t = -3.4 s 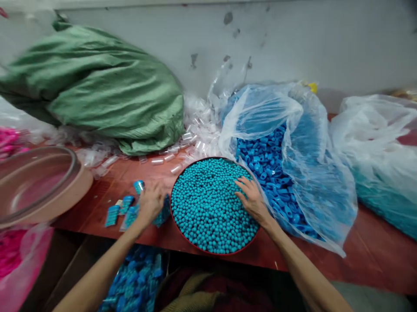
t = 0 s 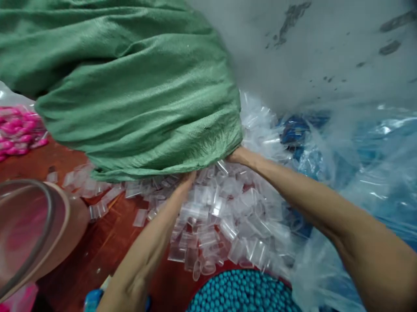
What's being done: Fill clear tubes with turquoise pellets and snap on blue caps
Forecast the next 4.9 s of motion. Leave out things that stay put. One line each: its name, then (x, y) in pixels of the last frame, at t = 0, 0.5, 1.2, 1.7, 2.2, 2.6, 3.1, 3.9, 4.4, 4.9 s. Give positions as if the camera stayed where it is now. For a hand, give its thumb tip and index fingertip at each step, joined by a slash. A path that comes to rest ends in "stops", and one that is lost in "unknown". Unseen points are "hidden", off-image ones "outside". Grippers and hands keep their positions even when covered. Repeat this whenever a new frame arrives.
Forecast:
green woven sack: hidden (142, 105) (114, 87) stops

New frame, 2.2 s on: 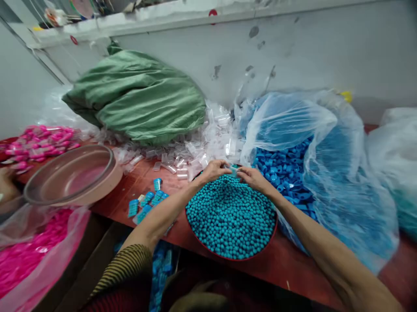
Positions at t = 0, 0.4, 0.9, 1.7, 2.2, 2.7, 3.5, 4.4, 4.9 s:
clear plastic tube: (227, 168) (231, 181) (222, 178) hidden hidden hidden (225, 196) stops
left hand: (231, 171)/(230, 169) (239, 166)/(238, 174) (228, 166)/(223, 172) (221, 200)/(219, 194) (229, 200)/(226, 191) (228, 198)/(226, 189) (224, 200)/(224, 188) (224, 201)/(225, 186) (225, 201)/(227, 177)
right hand: (235, 173)/(234, 176) (233, 180)/(231, 181) (239, 182)/(238, 186) (246, 172)/(249, 172) (245, 173)/(249, 172) (241, 176)/(243, 176) (225, 178)/(224, 176) (224, 176)/(223, 172) (229, 176)/(224, 171)

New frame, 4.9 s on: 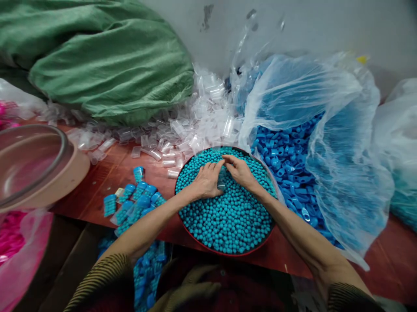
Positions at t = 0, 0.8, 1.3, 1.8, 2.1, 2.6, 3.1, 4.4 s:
clear plastic tube: (222, 183) (209, 188) (216, 183) (218, 180) (219, 178) (217, 182) (216, 181) (213, 183)
left hand: (222, 190)/(224, 163) (209, 194)/(211, 169) (215, 192)/(215, 170) (232, 189)/(230, 166) (231, 192)/(223, 160) (219, 189)/(219, 168) (217, 187)/(211, 174) (216, 186)/(215, 179)
right hand: (226, 162)/(220, 156) (251, 165)/(244, 159) (238, 158)/(229, 161) (223, 166)/(218, 163) (232, 158)/(229, 158) (219, 170)/(214, 166) (294, 156)/(293, 155) (236, 175)/(234, 165)

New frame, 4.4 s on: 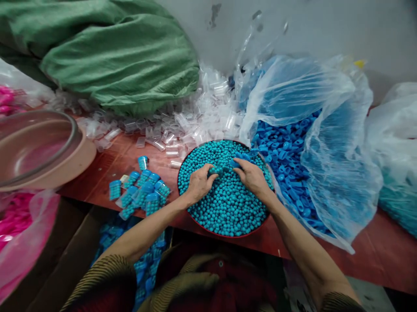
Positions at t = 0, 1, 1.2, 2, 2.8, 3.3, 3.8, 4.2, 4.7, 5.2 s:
clear plastic tube: (214, 172) (222, 178) (223, 179) (224, 177) (195, 172) (174, 167) stops
blue plastic cap: (236, 164) (224, 175) (225, 176) (225, 173) (197, 172) (167, 168) stops
blue plastic cap: hidden hidden hidden hidden hidden hidden (245, 165) (247, 162) (237, 159) (226, 165)
left hand: (217, 175)/(217, 169) (226, 181)/(226, 169) (228, 182)/(227, 173) (227, 181)/(228, 165) (197, 176)/(197, 167) (191, 171)/(190, 166) (222, 173)/(218, 169) (222, 173)/(220, 170) (224, 172)/(223, 168) (225, 174)/(226, 164)
right hand: (237, 166)/(235, 156) (229, 178)/(221, 174) (230, 182)/(221, 179) (216, 191)/(223, 165) (223, 182)/(225, 166) (244, 170)/(246, 167) (240, 169)/(241, 167) (244, 172)/(242, 165) (230, 165)/(227, 159) (232, 170)/(226, 161)

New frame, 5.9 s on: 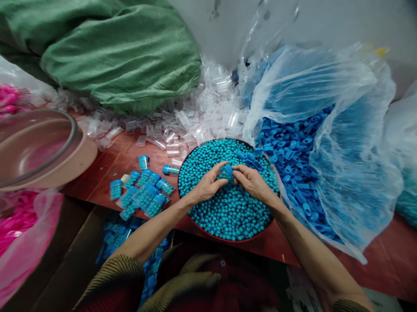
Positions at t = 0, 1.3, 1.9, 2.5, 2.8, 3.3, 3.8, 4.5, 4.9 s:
clear plastic tube: (225, 174) (226, 177) (226, 179) (226, 177) (228, 184) (225, 179) (214, 185) (170, 173) (170, 173)
blue plastic cap: (228, 170) (230, 174) (229, 177) (228, 175) (230, 183) (226, 175) (214, 181) (165, 176) (165, 176)
left hand: (228, 180)/(228, 163) (229, 181)/(231, 166) (233, 187)/(234, 172) (231, 183)/(231, 173) (232, 190)/(232, 178) (231, 183)/(230, 172) (219, 185)/(219, 178) (199, 173)/(199, 169) (227, 174)/(225, 166)
right hand: (233, 172)/(226, 172) (235, 178)/(227, 175) (234, 181)/(226, 178) (236, 175)/(237, 164) (235, 183)/(237, 170) (216, 196)/(226, 168) (205, 200)/(213, 173) (249, 164)/(251, 165) (244, 176)/(245, 176)

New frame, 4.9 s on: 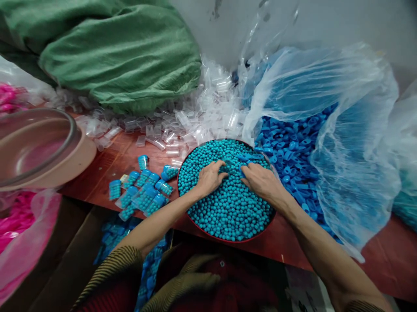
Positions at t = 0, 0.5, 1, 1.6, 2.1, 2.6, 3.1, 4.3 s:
clear plastic tube: (225, 168) (226, 169) (227, 168) (226, 169) (224, 172) (227, 168) (225, 176) (171, 173)
blue plastic cap: hidden (241, 166) (238, 164) (229, 165) (225, 168) (228, 165) (227, 171) (166, 172)
left hand: (227, 174)/(225, 166) (226, 173)/(225, 170) (226, 171)/(227, 169) (228, 172)/(228, 158) (228, 174)/(229, 164) (228, 175)/(228, 158) (229, 175)/(230, 168) (225, 167)/(223, 160)
right hand: (244, 176)/(244, 177) (239, 170)/(235, 165) (240, 171)/(234, 163) (236, 168)/(228, 165) (233, 177)/(225, 171) (227, 177)/(226, 159) (216, 185)/(227, 161) (247, 175)/(234, 171)

